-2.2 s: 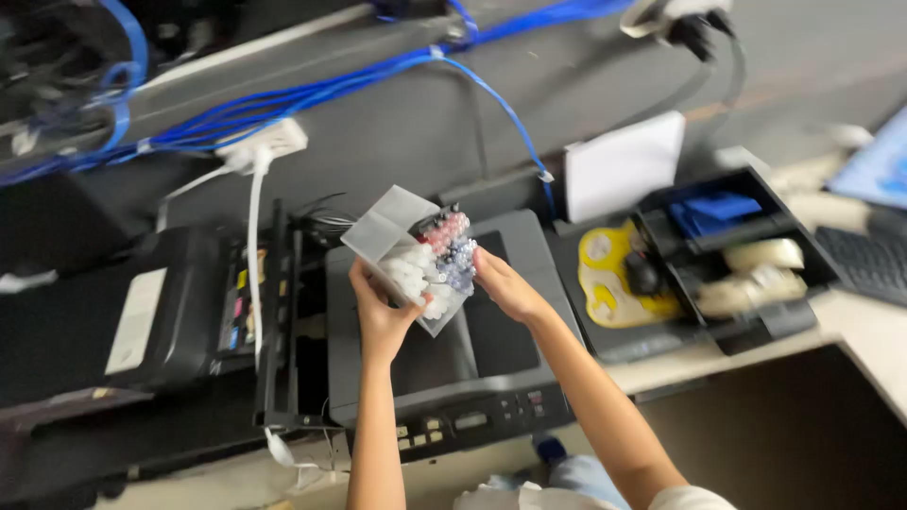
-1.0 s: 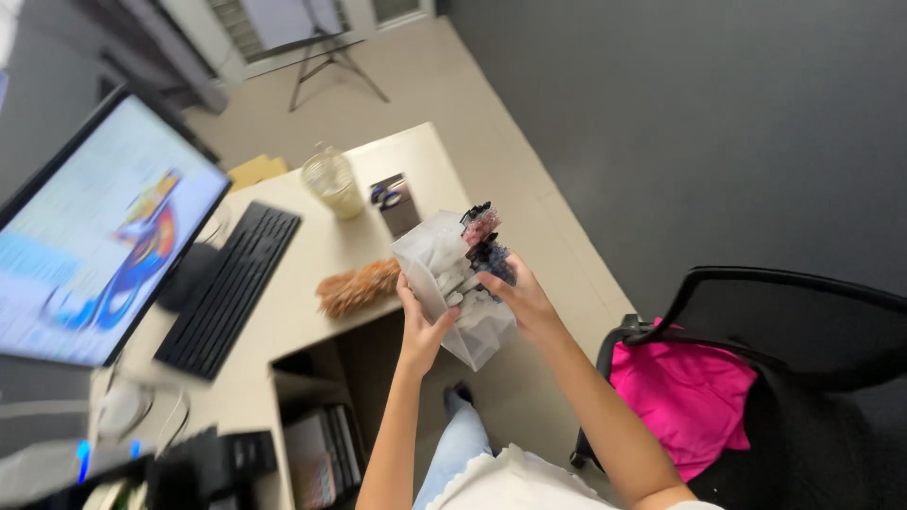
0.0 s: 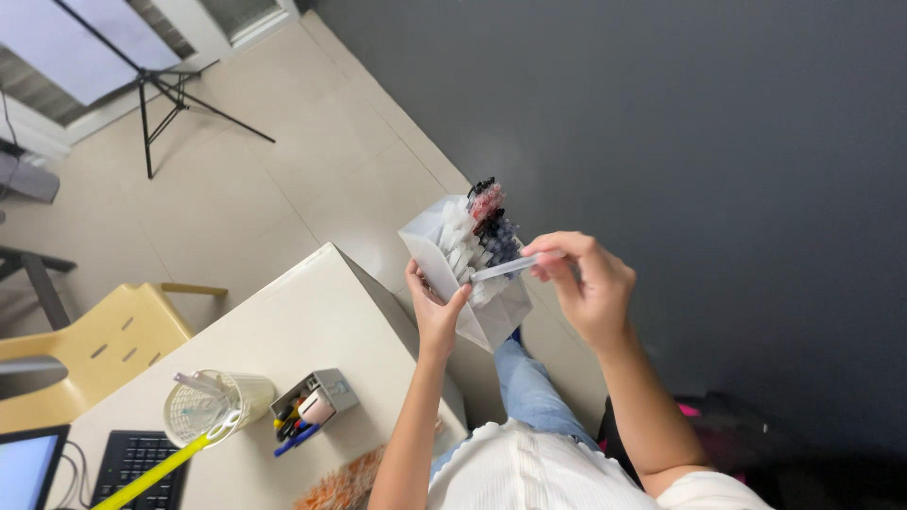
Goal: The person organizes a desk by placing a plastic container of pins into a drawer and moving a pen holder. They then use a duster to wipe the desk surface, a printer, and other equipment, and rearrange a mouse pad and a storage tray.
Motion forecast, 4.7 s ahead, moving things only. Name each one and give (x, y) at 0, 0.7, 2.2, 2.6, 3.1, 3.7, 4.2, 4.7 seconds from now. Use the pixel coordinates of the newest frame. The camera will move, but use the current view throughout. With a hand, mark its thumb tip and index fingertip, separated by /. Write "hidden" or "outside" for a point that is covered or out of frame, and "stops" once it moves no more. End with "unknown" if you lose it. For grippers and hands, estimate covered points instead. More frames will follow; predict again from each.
translucent organizer with white, red and blue pens: (465, 266) (456, 121) (212, 10) (149, 82) (96, 144) outside outside outside
white pen: (505, 268) hidden hidden hidden hidden outside hidden hidden
left hand: (469, 289)/(422, 253) (469, 137)/(420, 126) (234, 4)/(188, 33) (170, 69)/(138, 115) (109, 129)/(93, 181) (2, 197)/(3, 251) (7, 197)/outside outside
right hand: (546, 246)/(548, 239) (466, 75)/(464, 56) outside (77, 19)/(66, 5) outside outside outside outside

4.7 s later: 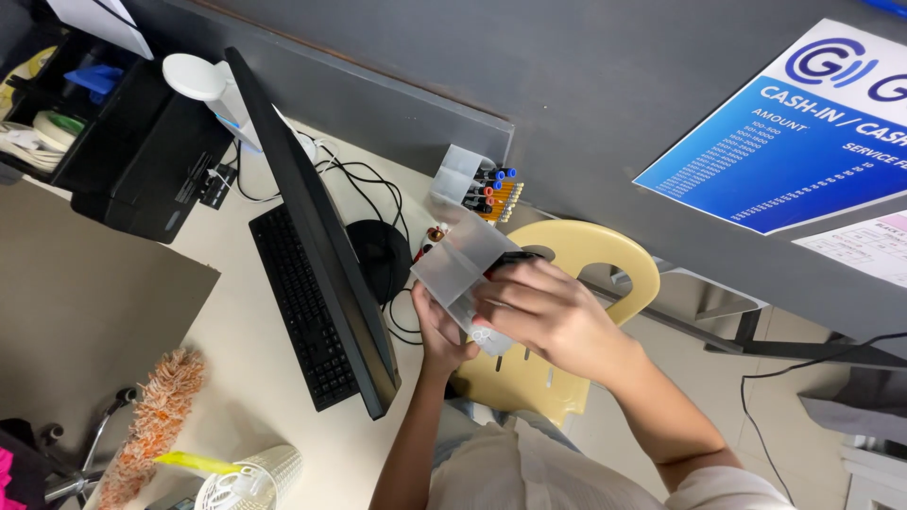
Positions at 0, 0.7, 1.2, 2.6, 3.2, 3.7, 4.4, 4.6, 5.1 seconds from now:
translucent organizer with white, red and blue pens: (468, 275) (415, 177) (353, 87) (348, 124) (340, 124) (341, 122) (345, 128) stops
left hand: (478, 342)/(432, 268) (453, 245)/(371, 205) (392, 158)/(311, 131) (397, 208)/(366, 197) (398, 218)/(384, 208) (402, 218)/(389, 209) (395, 213)/(376, 198) (391, 209)/(370, 191) (391, 208)/(374, 197)
right hand: (483, 333)/(488, 313) (466, 139)/(450, 101) (363, 62)/(367, 44) (363, 168)/(345, 115) (361, 168)/(335, 117) (363, 168)/(337, 119) (364, 174)/(343, 124) stops

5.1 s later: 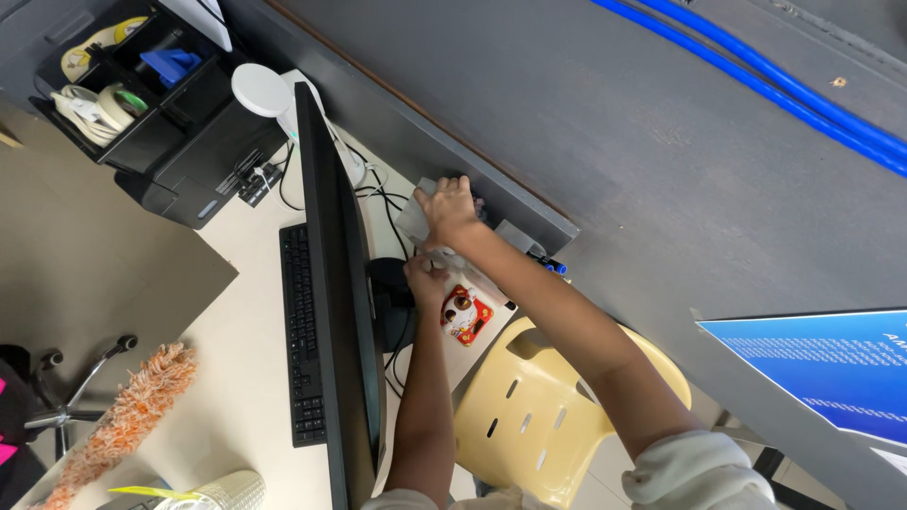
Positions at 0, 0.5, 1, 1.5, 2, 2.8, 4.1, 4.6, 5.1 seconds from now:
translucent organizer with white, red and blue pens: (425, 222) (425, 220) (427, 220) (429, 225) (438, 223) (443, 241) stops
fluffy orange duster: (128, 419) (128, 419) (128, 419) (128, 419) (128, 419) (128, 419) (128, 419) (128, 419) (241, 368)
translucent organizer with markers and pencils: (520, 246) (520, 246) (520, 246) (520, 246) (500, 259) (506, 292) stops
left hand: (438, 270)/(424, 255) (436, 271)/(422, 250) (440, 261)/(409, 237) (447, 265)/(403, 232) (445, 267)/(398, 238) (490, 393)/(472, 348) outside outside outside
right hand: (429, 253)/(423, 195) (426, 256)/(423, 192) (427, 253)/(432, 188) (424, 244)/(428, 196) (480, 294)/(491, 247) (479, 402)/(472, 370) outside outside/(91, 502) (203, 405)/(207, 415)

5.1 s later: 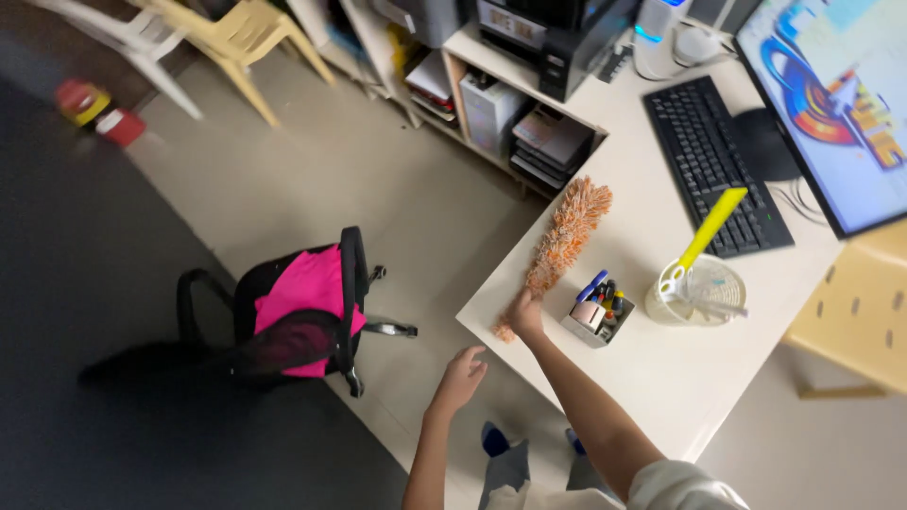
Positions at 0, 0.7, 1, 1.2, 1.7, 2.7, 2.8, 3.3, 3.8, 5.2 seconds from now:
fluffy orange duster: (557, 252) (528, 391) stops
black USB hub: (615, 64) (615, 64) (615, 64) (615, 64) (615, 64) (564, 141) (564, 132) (562, 128) hidden hidden
left hand: (486, 366)/(483, 350) (486, 298)/(497, 279) (483, 283)/(495, 262) (475, 255)/(489, 237) (468, 188)/(483, 172) (565, 183)/(570, 171) (571, 174)/(572, 156) (569, 166)/(563, 152) (540, 156)/(552, 140) (438, 91)/(432, 95)
right hand: (519, 292)/(515, 306) (487, 312)/(504, 288) (480, 293)/(499, 266) (476, 259)/(498, 236) (465, 187)/(485, 166) (560, 159)/(571, 148) (560, 151)/(573, 137) (568, 141)/(575, 130) (557, 127)/(556, 125) (548, 140)/(554, 138)

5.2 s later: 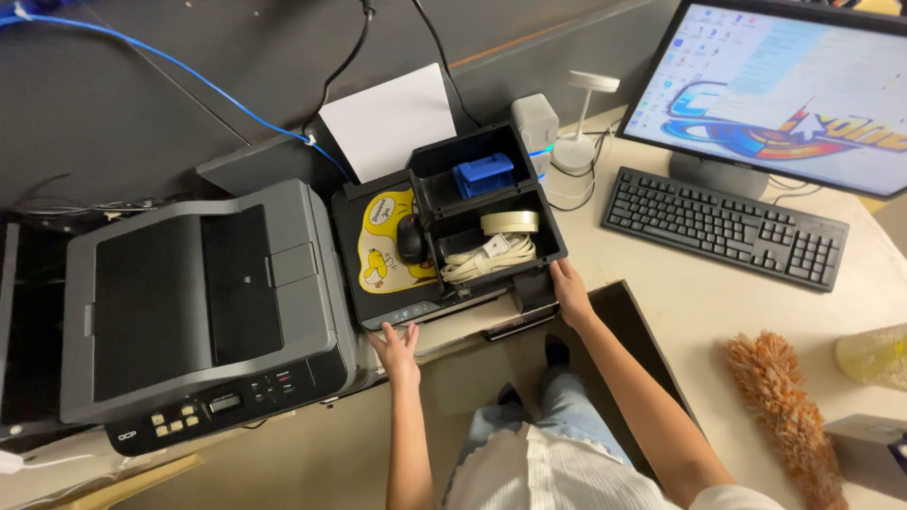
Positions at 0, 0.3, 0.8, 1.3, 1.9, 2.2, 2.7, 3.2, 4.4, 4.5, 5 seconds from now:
white mesh cup with yellow ruler and scissors: (876, 357) (876, 357) (876, 357) (876, 357) outside outside outside outside (641, 247) (643, 242) (650, 226)
left hand: (385, 325)/(370, 328) (468, 335)/(468, 326) (596, 370)/(602, 371) (770, 419)/(773, 410) (851, 372)/(845, 356) (845, 383)/(858, 340) (851, 403)/(872, 354) (815, 403)/(825, 353) (603, 284)/(585, 243) (611, 284)/(585, 240) (648, 293)/(627, 232)
right hand: (553, 261)/(546, 250) (567, 265)/(552, 258) (670, 393)/(684, 371) (779, 482)/(788, 449) (863, 504)/(857, 469) outside outside (836, 400)/(831, 377) (647, 263)/(641, 241) (650, 260)/(645, 238) (651, 260)/(649, 238)

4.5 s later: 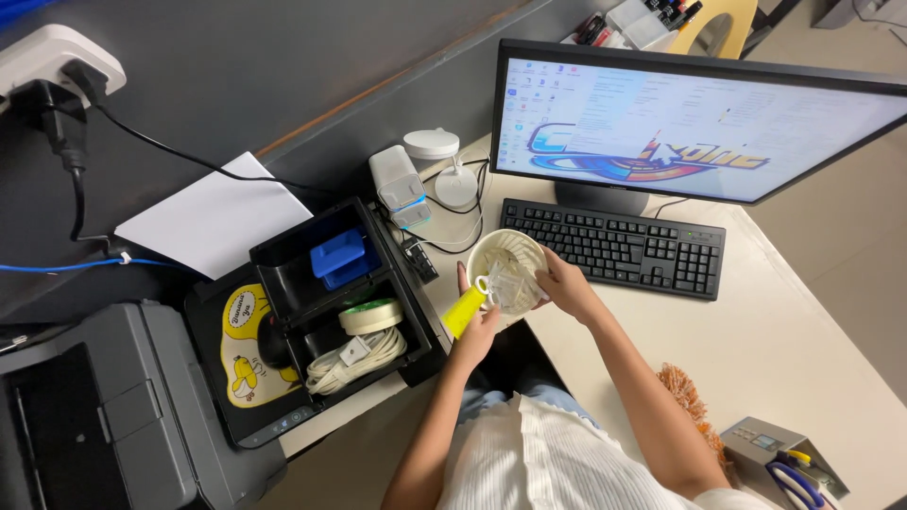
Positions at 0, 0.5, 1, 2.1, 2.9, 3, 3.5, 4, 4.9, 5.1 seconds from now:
white mesh cup with yellow ruler and scissors: (507, 272) (509, 259) (502, 270) (507, 416) outside outside outside outside outside outside
left hand: (495, 306)/(462, 264) (527, 316)/(496, 256) (532, 306)/(494, 261) (506, 431)/(462, 393) outside outside outside outside outside outside
right hand: (533, 274)/(529, 248) (535, 273)/(533, 246) (527, 288)/(530, 255) (542, 405)/(523, 372) outside outside outside outside outside outside

